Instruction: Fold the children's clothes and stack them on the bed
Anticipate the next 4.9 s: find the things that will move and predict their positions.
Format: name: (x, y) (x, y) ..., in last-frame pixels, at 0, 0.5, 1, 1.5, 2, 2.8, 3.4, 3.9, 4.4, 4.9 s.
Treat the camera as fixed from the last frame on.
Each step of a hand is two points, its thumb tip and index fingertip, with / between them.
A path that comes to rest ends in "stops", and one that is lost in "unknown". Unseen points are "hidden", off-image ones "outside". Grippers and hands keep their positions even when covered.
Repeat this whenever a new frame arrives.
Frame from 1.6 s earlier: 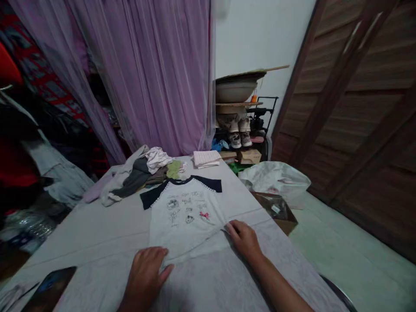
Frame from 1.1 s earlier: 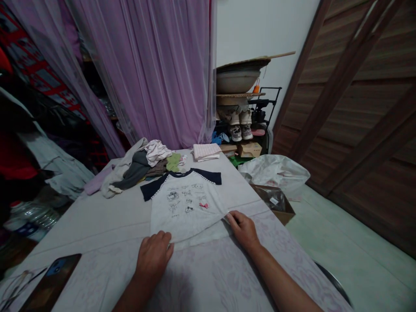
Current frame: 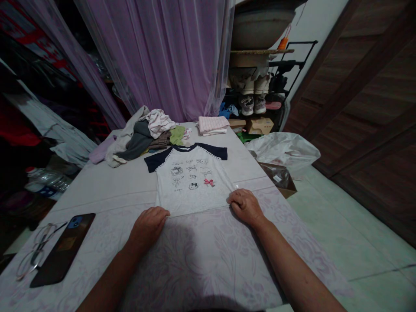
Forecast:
left hand: (165, 217)/(168, 218) (155, 218)/(155, 213) (159, 215)/(154, 220) (152, 214)/(149, 218) (167, 218)/(168, 217) (174, 212)/(174, 216) (171, 216)/(171, 220) (172, 215)/(172, 219) stops
right hand: (235, 202)/(228, 204) (236, 199)/(234, 201) (239, 196)/(243, 200) (242, 196)/(244, 201) (230, 205)/(226, 203) (223, 207)/(222, 205) (223, 206)/(222, 205) (203, 213)/(203, 210) (199, 211)/(201, 209) (197, 210)/(195, 207)

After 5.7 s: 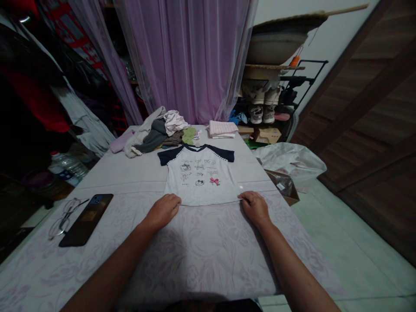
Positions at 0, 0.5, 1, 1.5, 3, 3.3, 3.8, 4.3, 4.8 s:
white printed T-shirt with navy sleeves: (200, 175) (199, 175) (199, 175) (199, 175) (199, 173) (197, 163) (194, 121) (192, 182) (190, 181)
left hand: (177, 206)/(180, 206) (170, 207)/(170, 209) (188, 219)/(190, 202) (179, 207)/(181, 197) (158, 204)/(160, 203) (155, 164)/(154, 166) (105, 62)/(107, 68) (171, 152)/(162, 143) (153, 185)/(148, 188)
right hand: (245, 200)/(239, 198) (247, 204)/(239, 199) (212, 216)/(209, 199) (224, 207)/(223, 193) (244, 196)/(241, 193) (244, 164)/(244, 166) (284, 89)/(285, 76) (221, 156)/(225, 147) (231, 184)/(233, 188)

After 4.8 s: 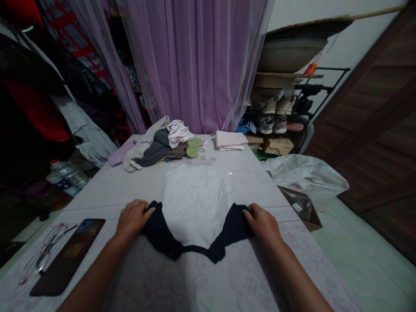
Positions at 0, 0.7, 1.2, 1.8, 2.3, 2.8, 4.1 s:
left hand: (153, 208)/(148, 211) (167, 168)/(164, 173) (168, 165)/(167, 167) (186, 177)/(182, 169) (185, 173)/(178, 166) (189, 196)/(186, 185) (178, 266)/(183, 239)
right hand: (244, 211)/(247, 214) (238, 173)/(236, 175) (226, 166)/(228, 167) (197, 180)/(199, 171) (218, 175)/(221, 168) (203, 194)/(205, 183) (247, 219)/(253, 221)

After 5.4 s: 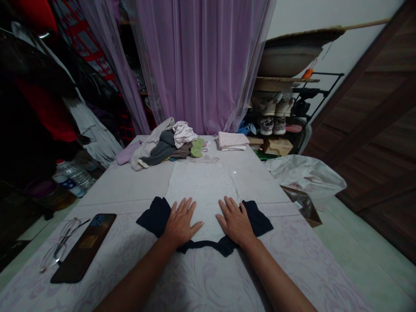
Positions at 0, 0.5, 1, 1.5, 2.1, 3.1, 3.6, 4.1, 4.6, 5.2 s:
right hand: (218, 215)/(219, 201) (214, 221)/(213, 205) (220, 221)/(220, 206) (221, 221)/(221, 207) (227, 220)/(232, 205) unknown

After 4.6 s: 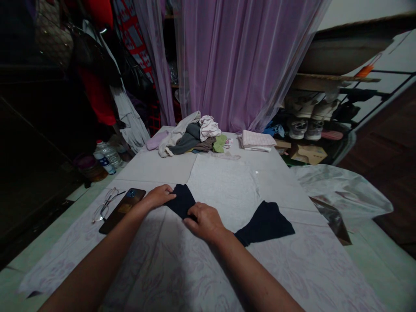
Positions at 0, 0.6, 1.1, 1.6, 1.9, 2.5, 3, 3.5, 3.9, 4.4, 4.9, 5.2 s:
left hand: (176, 196)/(172, 194) (173, 199)/(170, 198) (179, 188)/(179, 187) (177, 185)/(174, 185) (172, 184)/(171, 183) (192, 203)/(193, 191) (222, 218)/(221, 202) (259, 215)/(260, 208) (266, 216)/(266, 200) (268, 219)/(266, 201) (260, 233)/(262, 217) (259, 234)/(260, 215)
right hand: (185, 220)/(188, 216) (189, 225)/(188, 225) (184, 202)/(182, 193) (177, 207)/(180, 192) (173, 217)/(174, 200) (198, 216)/(193, 204) (253, 215)/(251, 201) (272, 204)/(268, 200) (273, 200)/(272, 200) (273, 210)/(269, 199) (277, 212)/(277, 199) (266, 216)/(265, 202)

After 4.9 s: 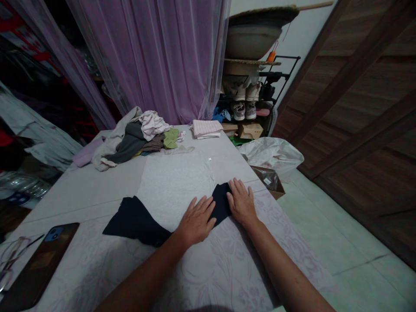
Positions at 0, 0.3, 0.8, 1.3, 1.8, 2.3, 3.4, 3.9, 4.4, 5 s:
white printed T-shirt with navy sleeves: (176, 192) (176, 192) (176, 192) (176, 192) (176, 192) (175, 189) (193, 167) (194, 176) stops
left hand: (216, 220)/(217, 203) (216, 221)/(216, 202) (185, 215)/(185, 199) (168, 180)/(165, 171) (170, 170)/(166, 163) (149, 162)/(144, 163) (158, 189)/(159, 192) (155, 179)/(161, 178) (158, 157)/(154, 154) (152, 158)/(151, 153)
right hand: (228, 194)/(227, 182) (221, 200)/(219, 187) (207, 205)/(205, 193) (181, 186)/(181, 176) (182, 174)/(183, 165) (204, 157)/(208, 154) (235, 181)/(234, 182) (236, 180)/(229, 180) (220, 150)/(225, 148) (222, 151)/(223, 145)

